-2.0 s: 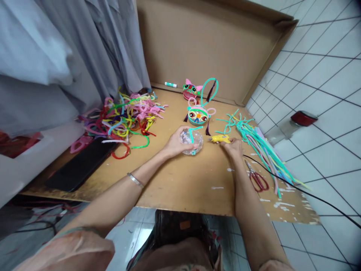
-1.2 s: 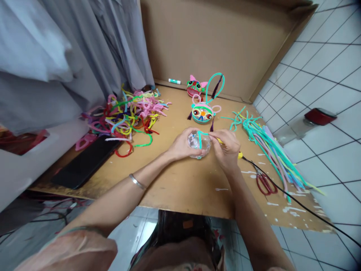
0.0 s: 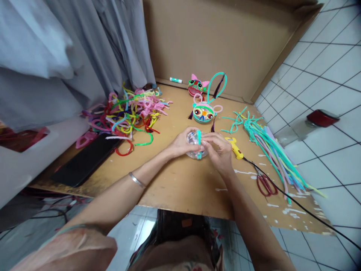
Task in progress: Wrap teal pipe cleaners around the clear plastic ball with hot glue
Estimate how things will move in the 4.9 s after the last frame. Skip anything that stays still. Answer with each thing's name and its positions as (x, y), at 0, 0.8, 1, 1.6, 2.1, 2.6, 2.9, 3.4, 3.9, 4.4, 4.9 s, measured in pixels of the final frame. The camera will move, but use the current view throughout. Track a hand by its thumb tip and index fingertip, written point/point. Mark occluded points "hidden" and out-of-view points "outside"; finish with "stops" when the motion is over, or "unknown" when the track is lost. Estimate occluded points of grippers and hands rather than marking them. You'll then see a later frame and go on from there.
left hand: (202, 149)/(199, 133) (204, 148)/(202, 134) (204, 148)/(201, 134) (203, 161)/(204, 133) (202, 157)/(204, 133) (202, 156)/(204, 134) (202, 155)/(203, 134) (201, 152)/(201, 133) (203, 154)/(204, 134) stops
right hand: (204, 141)/(200, 144) (204, 141)/(201, 144) (205, 140)/(202, 144) (206, 139)/(204, 142) (206, 139)/(203, 141) (206, 139)/(203, 141) (206, 138)/(203, 140) (208, 138)/(206, 134) (208, 138)/(205, 140) (209, 140)/(202, 138) (208, 141)/(202, 142)

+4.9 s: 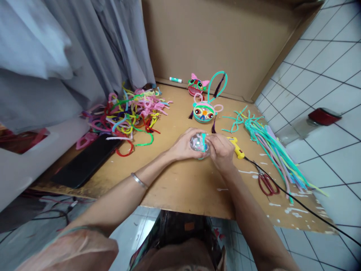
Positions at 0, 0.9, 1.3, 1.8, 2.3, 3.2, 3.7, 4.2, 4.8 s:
right hand: (210, 141)/(203, 142) (212, 136)/(204, 134) (210, 139)/(202, 137) (208, 140)/(202, 140) (209, 140)/(204, 138) stops

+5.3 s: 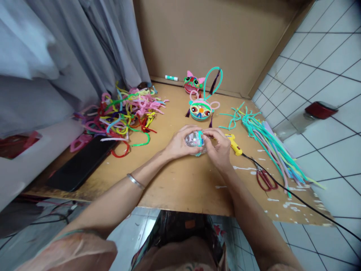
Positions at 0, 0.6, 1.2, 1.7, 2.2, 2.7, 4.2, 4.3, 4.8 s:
yellow hot glue gun: (234, 143) (234, 143) (227, 140) (228, 140) (234, 129) (236, 143) stops
long teal pipe cleaner: hidden hidden hidden hidden hidden hidden hidden (234, 124) (260, 99)
left hand: (201, 149)/(202, 131) (201, 150)/(203, 132) (198, 142)/(194, 127) (199, 137)/(195, 124) (198, 138)/(194, 125) (199, 141)/(196, 127) stops
right hand: (206, 136)/(202, 137) (205, 136)/(202, 139) (221, 132)/(222, 131) (223, 143)/(232, 144) (230, 135)/(235, 136) (234, 145)/(241, 148) (227, 125)/(225, 126) (236, 115)/(233, 115) (270, 77)/(270, 85)

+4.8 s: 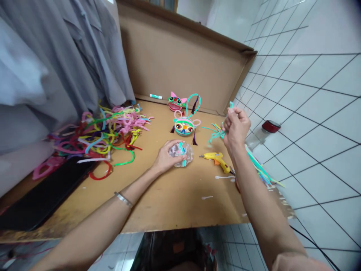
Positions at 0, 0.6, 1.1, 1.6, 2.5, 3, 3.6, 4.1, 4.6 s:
long teal pipe cleaner: (228, 120) (210, 170) (206, 191) (220, 164) (183, 175) (177, 175) (175, 176) (173, 179) (178, 189)
right hand: (231, 106)/(233, 110) (224, 142)/(224, 143) (223, 158)/(220, 148) (217, 136)/(210, 132) (191, 152)/(185, 149) (189, 151)/(184, 149) (189, 151)/(184, 150) (187, 151)/(184, 150) (194, 157)/(190, 155)

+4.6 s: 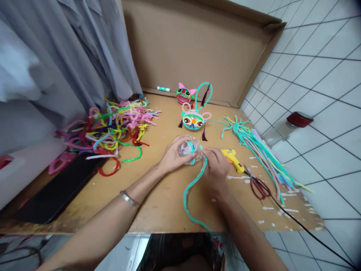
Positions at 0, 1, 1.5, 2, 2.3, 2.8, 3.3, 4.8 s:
yellow hot glue gun: (232, 157) (226, 155) (222, 156) (225, 153) (225, 154) (240, 137) (226, 137) (219, 140)
long teal pipe cleaner: (187, 190) (212, 220) (206, 193) (199, 171) stops
right hand: (204, 157)/(199, 154) (218, 167)/(228, 167) (216, 156)/(215, 160) (222, 154)/(231, 155) (224, 157)/(236, 157) (239, 145)/(250, 142) (228, 142)/(237, 136) (219, 147)/(223, 143)

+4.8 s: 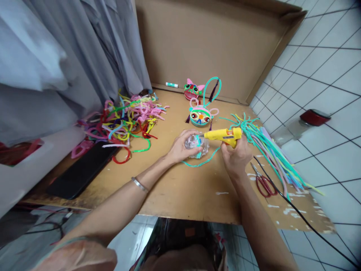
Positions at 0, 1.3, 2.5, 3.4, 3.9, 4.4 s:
yellow hot glue gun: (226, 135) (226, 135) (227, 135) (227, 136) (245, 131) (247, 137)
right hand: (225, 142)/(229, 139) (228, 143)/(230, 140) (230, 145)/(230, 141) (232, 144)/(232, 144) (234, 136)/(245, 139) (243, 146)/(244, 142)

